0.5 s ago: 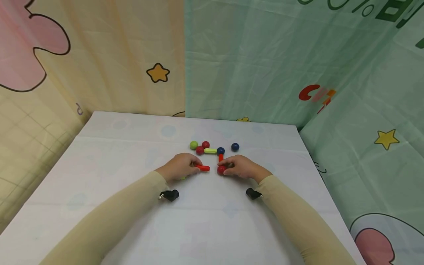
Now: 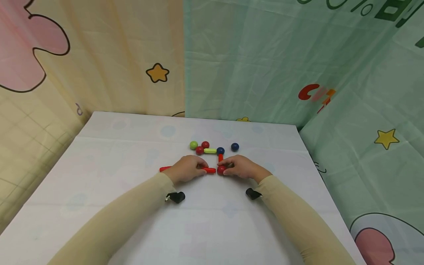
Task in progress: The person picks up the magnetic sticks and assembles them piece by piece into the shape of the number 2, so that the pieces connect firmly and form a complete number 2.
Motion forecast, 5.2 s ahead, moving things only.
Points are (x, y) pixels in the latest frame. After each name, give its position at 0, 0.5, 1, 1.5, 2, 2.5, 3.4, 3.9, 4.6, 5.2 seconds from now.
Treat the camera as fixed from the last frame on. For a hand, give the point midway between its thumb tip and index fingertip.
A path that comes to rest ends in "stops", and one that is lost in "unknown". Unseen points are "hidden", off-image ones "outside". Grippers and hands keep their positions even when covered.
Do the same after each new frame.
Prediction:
lime green magnetic ball: (193, 145) (193, 145) (193, 145) (193, 145) (193, 145) (193, 145) (193, 146) (190, 146) (185, 152) (188, 162)
left hand: (206, 172) (207, 172) (207, 173) (207, 173) (204, 166) (191, 145) (192, 146) (190, 147) (184, 152) (188, 163)

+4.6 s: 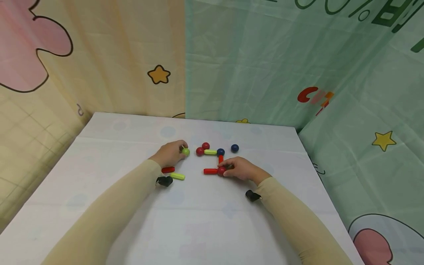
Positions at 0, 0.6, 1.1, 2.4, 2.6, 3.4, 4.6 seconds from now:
lime green magnetic ball: (185, 152) (189, 163) (196, 168) (199, 169) stops
left hand: (185, 153) (188, 164) (196, 170) (199, 172) (199, 172) (199, 172) (198, 167)

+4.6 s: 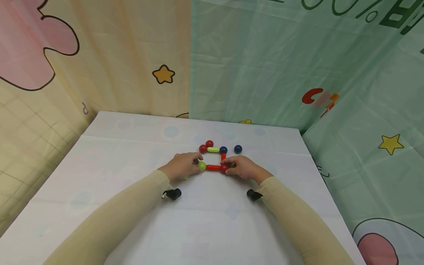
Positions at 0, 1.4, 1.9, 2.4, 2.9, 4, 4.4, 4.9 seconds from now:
red magnetic stick: hidden (172, 169) (176, 165) (183, 163) (189, 164) (198, 167) stops
left hand: (201, 167) (170, 170) (174, 167) (181, 166) (188, 166) (196, 169) stops

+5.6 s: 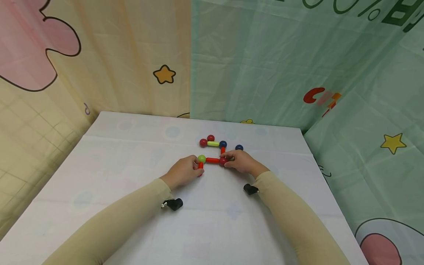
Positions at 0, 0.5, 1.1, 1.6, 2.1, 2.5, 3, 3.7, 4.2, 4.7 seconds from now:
left hand: (199, 169) (199, 170) (199, 171) (198, 168) (192, 159) (189, 154) (195, 141) (207, 137) stops

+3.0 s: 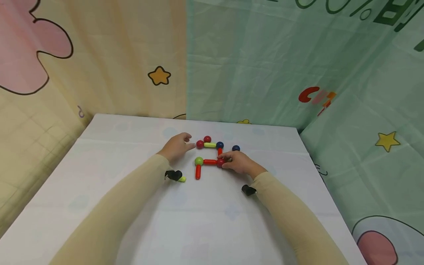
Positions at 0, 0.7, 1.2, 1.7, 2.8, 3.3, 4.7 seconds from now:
red magnetic ball: (207, 139) (207, 139) (208, 139) (207, 136) (181, 156) (183, 166) (191, 174)
left hand: (191, 142) (204, 138) (207, 138) (206, 136) (180, 156) (182, 167) (191, 176)
right hand: (218, 163) (218, 163) (218, 163) (218, 163) (200, 159) (196, 162) (197, 157)

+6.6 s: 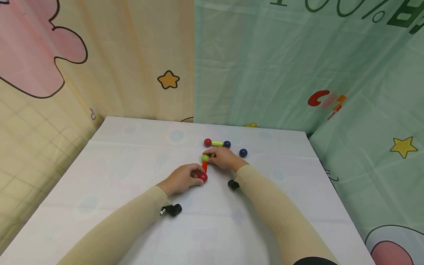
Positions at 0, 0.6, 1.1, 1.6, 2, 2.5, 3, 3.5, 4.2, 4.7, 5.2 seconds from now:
lime green magnetic stick: hidden hidden hidden hidden hidden (188, 181) (188, 180) (187, 179) (190, 171) (203, 171) (212, 175)
left hand: (203, 180) (203, 180) (203, 180) (203, 180) (200, 180) (185, 181) (186, 182) (185, 181) (188, 173) (201, 173) (211, 177)
right hand: (203, 159) (203, 159) (204, 156) (221, 159) stops

